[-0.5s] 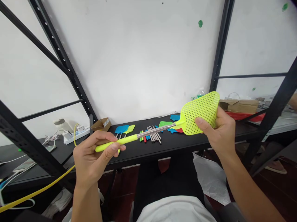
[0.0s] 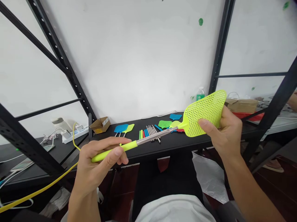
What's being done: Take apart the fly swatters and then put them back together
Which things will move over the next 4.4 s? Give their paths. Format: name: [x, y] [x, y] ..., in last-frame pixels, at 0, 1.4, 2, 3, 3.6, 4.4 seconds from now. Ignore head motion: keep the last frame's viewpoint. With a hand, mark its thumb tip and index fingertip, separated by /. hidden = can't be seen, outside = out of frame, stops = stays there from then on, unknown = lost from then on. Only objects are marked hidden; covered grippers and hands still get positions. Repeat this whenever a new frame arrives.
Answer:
yellow fly swatter: [168, 131] [169, 132] [171, 137] [122, 128] [129, 134] [128, 136]
left hand: [120, 148]/[129, 142] [124, 154]/[129, 148] [124, 155]/[129, 154] [113, 136]/[116, 132] [125, 144]/[126, 141] [141, 143]/[142, 138]
right hand: [197, 119]/[201, 110] [198, 120]/[201, 111] [207, 124]/[208, 119] [200, 131]/[195, 126] [197, 132]/[191, 127] [183, 134]/[181, 130]

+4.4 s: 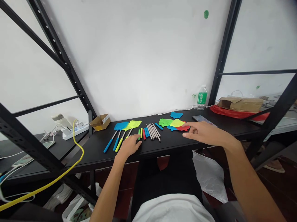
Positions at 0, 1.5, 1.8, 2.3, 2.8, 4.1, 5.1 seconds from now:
green swatter head: [165, 122] [167, 114] [170, 122] [167, 128] [167, 129] [167, 129] [152, 122]
green handle grip: [139, 134] [137, 132] [146, 133] [153, 137] [153, 138] [154, 139] [145, 135]
left hand: [140, 141]/[142, 136] [134, 136]/[135, 131] [142, 137]/[145, 135] [148, 140]/[151, 140] [150, 141]/[151, 140] [152, 143]/[153, 141] [147, 137]/[144, 135]
right hand: [184, 134]/[182, 130] [165, 121]/[171, 109] [167, 129]/[173, 120] [165, 132]/[170, 123] [166, 132]/[168, 125] [165, 132]/[169, 123] [175, 123]/[171, 123]

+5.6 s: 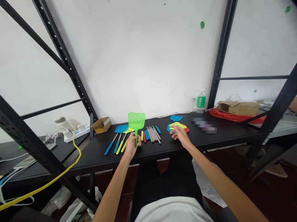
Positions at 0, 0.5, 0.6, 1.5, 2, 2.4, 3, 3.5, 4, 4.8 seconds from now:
green swatter head: [136, 121] [133, 131] stops
green handle grip: [136, 139] [137, 140] [137, 140] [138, 142] [140, 140] [142, 139] [147, 141] [150, 145] [148, 143] [135, 142]
telescopic metal rod: hidden hidden hidden [156, 135] [162, 131] [161, 124] [168, 123] [166, 135] [166, 136] [136, 121]
left hand: [138, 136]/[137, 137] [136, 132]/[140, 135] [137, 132]/[140, 135] [141, 134]/[143, 138] [143, 134]/[145, 138] [146, 137]/[146, 136] [151, 142]/[151, 141] [155, 146]/[156, 146] [153, 144]/[155, 144] [139, 135]/[138, 137]
right hand: [174, 125]/[170, 127] [174, 126]/[170, 128] [173, 126]/[170, 128] [159, 144]/[163, 143] [168, 133]/[168, 137] [170, 129]/[170, 132] [164, 133]/[164, 136] [155, 143]/[155, 144] [156, 141]/[152, 142] [157, 138]/[154, 138]

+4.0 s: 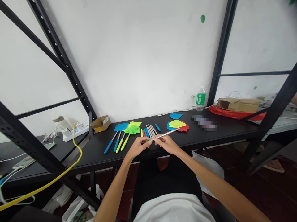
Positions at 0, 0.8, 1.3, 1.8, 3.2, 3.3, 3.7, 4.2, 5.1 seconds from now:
green swatter head: [132, 129] [132, 129] [132, 129] [132, 129] [170, 120] [171, 118] [172, 118] [172, 117] [170, 120]
green handle grip: [148, 141] [134, 141] [133, 141] [132, 142] [141, 142] [143, 141] [144, 140] stops
telescopic metal rod: [165, 134] [134, 119] [129, 125] [127, 126] [153, 131] [155, 132] [156, 132] stops
left hand: [152, 142]/[154, 142] [138, 133]/[137, 135] [139, 134]/[133, 141] [137, 133]/[132, 141] [147, 136]/[146, 145] [149, 138]/[147, 146] [150, 138]/[152, 140] [150, 138]/[150, 142] [151, 138]/[153, 142]
right hand: [155, 139]/[151, 140] [156, 136]/[153, 137] [156, 137]/[153, 138] [146, 136]/[145, 137] [171, 126]/[174, 123] [171, 126]/[175, 122] [173, 124]/[175, 125] [172, 124]/[176, 127] [172, 125]/[174, 127]

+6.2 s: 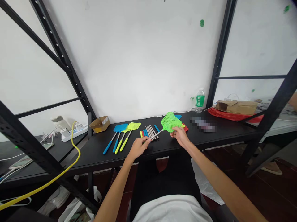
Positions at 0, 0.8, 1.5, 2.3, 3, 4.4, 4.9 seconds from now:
right hand: [172, 128]/[175, 129] [173, 125]/[175, 127] [182, 120]/[178, 124] [178, 122]/[177, 123] [178, 122]/[176, 124] [173, 125]/[175, 127] [168, 128]/[169, 131]

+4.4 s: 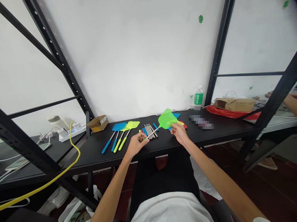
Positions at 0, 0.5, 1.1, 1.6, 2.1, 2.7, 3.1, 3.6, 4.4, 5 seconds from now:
green swatter head: [167, 119] [168, 121] [176, 117] [176, 117] [175, 118] [177, 122] [176, 121] stops
green handle grip: [143, 140] [145, 140] [143, 131] [143, 131] [142, 133] [143, 131] [140, 131] [141, 131] [143, 131] [143, 133]
telescopic metal rod: [153, 133] [154, 133] [157, 125] [157, 125] stops
left hand: [149, 139]/[146, 139] [148, 138]/[148, 138] [139, 130]/[140, 141] [141, 132]/[142, 138] [143, 134]/[142, 135] [139, 131]/[141, 136] [134, 130]/[136, 141] [137, 130]/[137, 140] [141, 132]/[143, 134] [140, 132]/[141, 141]
right hand: [171, 124]/[173, 125] [166, 126]/[168, 130] [173, 120]/[174, 124] [173, 121]/[175, 124] [173, 121]/[174, 125] [172, 122]/[172, 127] [171, 122]/[170, 127] stops

